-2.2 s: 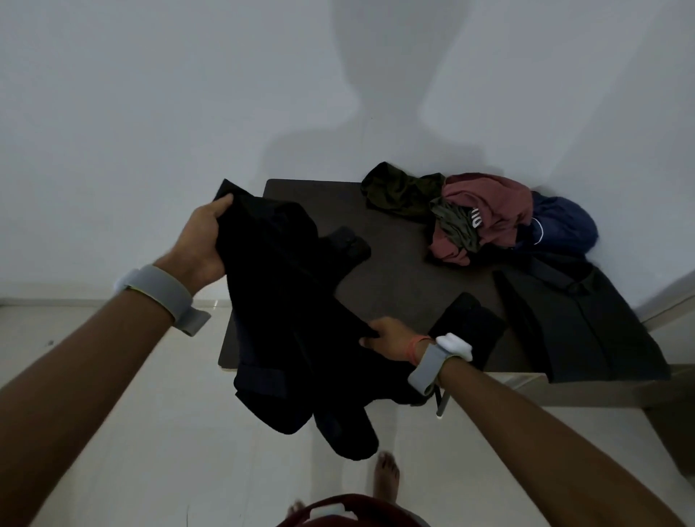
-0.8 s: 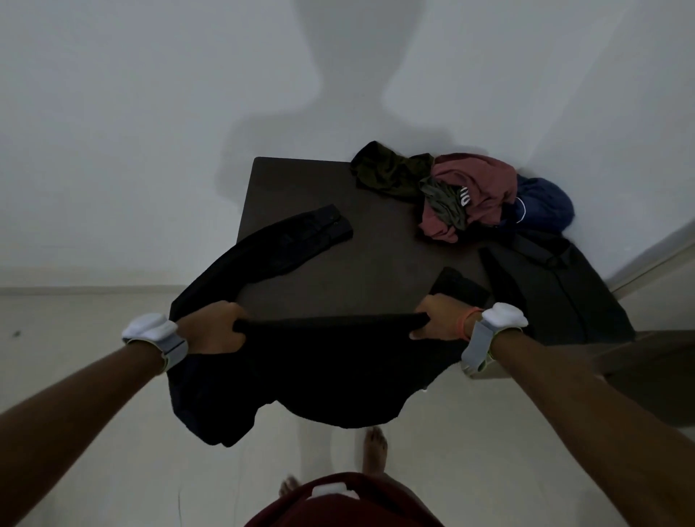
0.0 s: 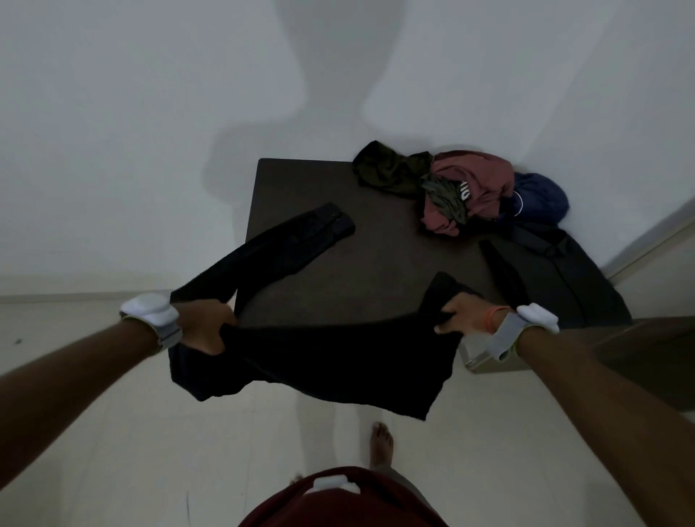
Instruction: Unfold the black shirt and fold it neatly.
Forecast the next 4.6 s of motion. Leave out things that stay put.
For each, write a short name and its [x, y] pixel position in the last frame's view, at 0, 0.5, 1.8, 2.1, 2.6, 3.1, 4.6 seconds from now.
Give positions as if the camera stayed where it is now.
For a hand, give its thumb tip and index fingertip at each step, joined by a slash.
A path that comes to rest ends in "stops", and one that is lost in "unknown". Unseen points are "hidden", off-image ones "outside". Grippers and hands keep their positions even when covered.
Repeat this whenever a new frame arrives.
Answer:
black long-sleeved shirt: [331, 359] [328, 417] outside [334, 478] [289, 366] [337, 296] [334, 262]
left hand: [219, 347]/[213, 342] [214, 408]/[212, 404] [135, 483]/[133, 484] [146, 388]/[125, 400] [115, 281]/[97, 281] [224, 230]/[214, 224] [285, 174]/[284, 167]
right hand: [436, 333]/[444, 328] [447, 408]/[447, 403] [528, 483]/[526, 488] [478, 396]/[479, 410] [426, 312]/[423, 315] [431, 246]/[430, 251] [406, 205]/[425, 203]

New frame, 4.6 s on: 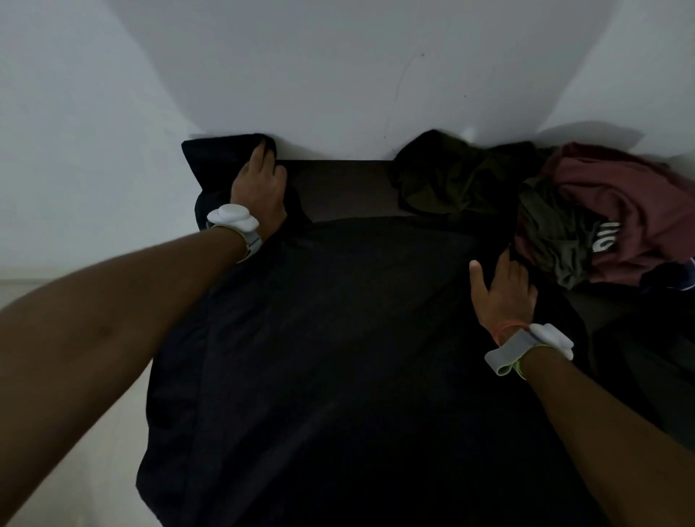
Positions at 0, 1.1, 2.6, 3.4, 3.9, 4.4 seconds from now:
black long-sleeved shirt: [353, 369] [387, 382] stops
left hand: [272, 201]/[270, 186] [323, 312]/[302, 273] [344, 332]/[323, 293] [338, 483]/[316, 424] outside/[363, 462] [487, 454]/[456, 379]
right hand: [476, 264]/[509, 250] [492, 293]/[522, 274] [483, 343]/[488, 321] [486, 433]/[505, 394] [493, 467]/[515, 427] [561, 416]/[598, 392]

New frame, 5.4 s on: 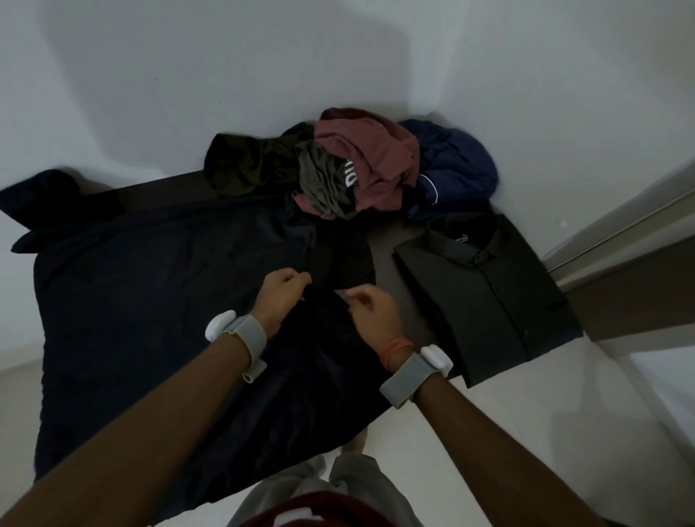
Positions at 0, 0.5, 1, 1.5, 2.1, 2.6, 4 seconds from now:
left hand: [310, 280]/[307, 291] [284, 277]/[293, 278] [281, 277]/[296, 279] [280, 278]/[294, 280] [278, 278]/[291, 281] [280, 278]/[294, 280] [301, 311]/[293, 294]
right hand: [355, 307]/[347, 300] [329, 326]/[343, 320] [315, 304]/[324, 313] [314, 304]/[323, 288] [371, 289]/[369, 281] [338, 304]/[343, 291] [366, 278]/[365, 271]

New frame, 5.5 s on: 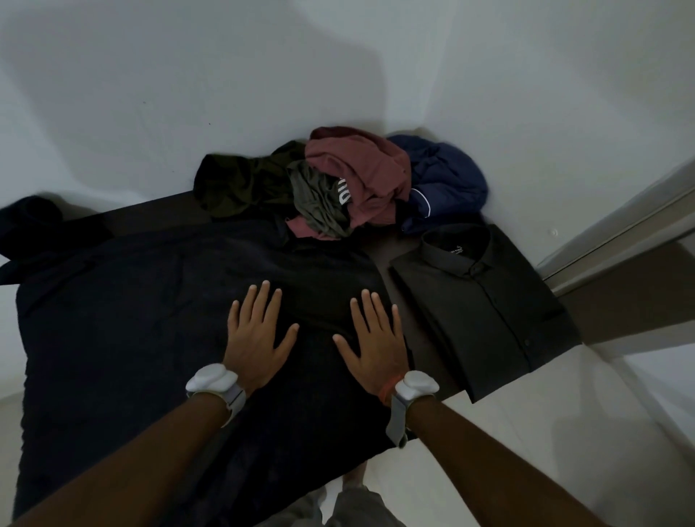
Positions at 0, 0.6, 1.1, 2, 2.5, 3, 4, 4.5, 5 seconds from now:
black long-sleeved shirt: [195, 359] [195, 359] [195, 359] [195, 359] [195, 359] [195, 359] [195, 359] [195, 359] [234, 365]
dusty pink garment: [371, 172] [371, 172] [382, 167] [398, 164] stops
grey-green shirt with white lettering: [319, 199] [319, 199] [324, 173] [341, 167] stops
left hand: [293, 325]/[275, 293] [327, 255]/[327, 242] [323, 235]/[321, 212] [340, 228]/[325, 225] [337, 256]/[319, 237] [276, 362]/[252, 335] outside/[142, 508] outside/[150, 493] outside
right hand: [340, 332]/[358, 300] [347, 334]/[363, 305] [348, 334]/[367, 302] [350, 332]/[367, 300] [349, 331]/[367, 299] [297, 376]/[305, 339] [303, 484]/[303, 426] [344, 469]/[333, 415] [371, 459]/[343, 408]

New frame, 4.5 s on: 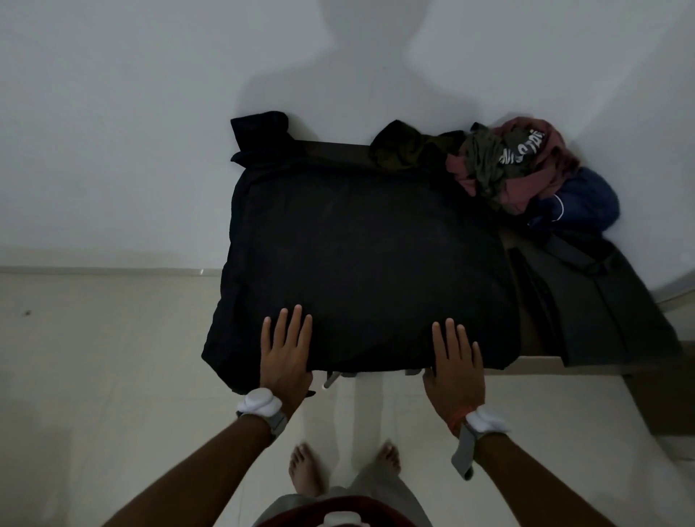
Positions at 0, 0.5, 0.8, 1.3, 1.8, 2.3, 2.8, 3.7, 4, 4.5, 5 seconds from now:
black long-sleeved shirt: [369, 269] [373, 270] [374, 268] [386, 262] [384, 247] [371, 238] [373, 236] [376, 236] [375, 235] [380, 238] [380, 238]
left hand: [299, 372]/[303, 324] [256, 399]/[258, 336] [253, 404]/[246, 345] [250, 338]/[252, 323] [274, 241]/[278, 237] [287, 228]/[290, 220] [292, 228]/[288, 228] [299, 222]/[294, 222] [298, 230]/[296, 224] [322, 251]/[320, 228] [307, 290]/[295, 260]
right hand: [437, 377]/[443, 331] [459, 380]/[449, 331] [471, 375]/[462, 334] [511, 333]/[500, 324] [513, 280]/[506, 287] [499, 263]/[500, 283] [498, 265]/[498, 275] [494, 274]/[501, 268] [499, 282]/[504, 272] [462, 282]/[468, 267] [457, 291]/[468, 273]

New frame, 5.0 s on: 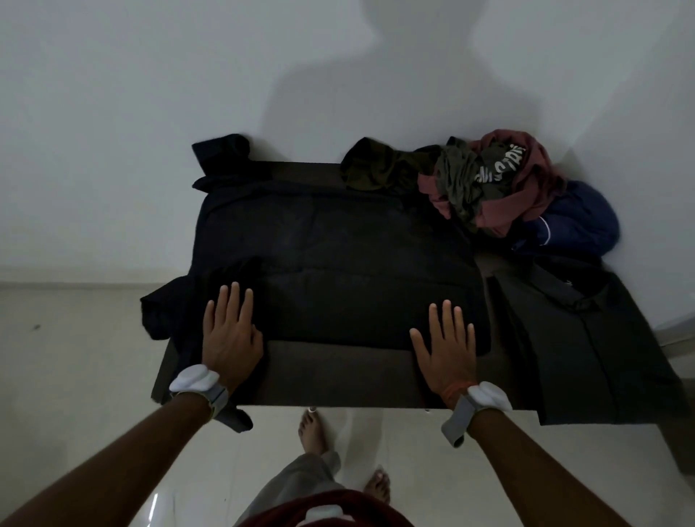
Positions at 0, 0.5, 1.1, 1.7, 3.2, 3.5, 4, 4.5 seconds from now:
black long-sleeved shirt: [339, 269] [344, 273] [316, 278] [300, 269] [319, 266] [319, 267] [320, 264] [331, 266]
left hand: [249, 331]/[241, 297] [201, 358]/[178, 371] [200, 294]/[216, 310] [163, 341]/[156, 318] [198, 273]/[202, 248] [199, 265]/[205, 253] [174, 267]/[172, 262] [218, 284]/[220, 245]
right hand: [418, 332]/[437, 307] [417, 332]/[436, 308] [204, 385]/[220, 370] [255, 237]/[264, 235] [302, 265]/[312, 269] [328, 286]/[327, 279] [371, 249]/[382, 265] [340, 301]/[346, 281]

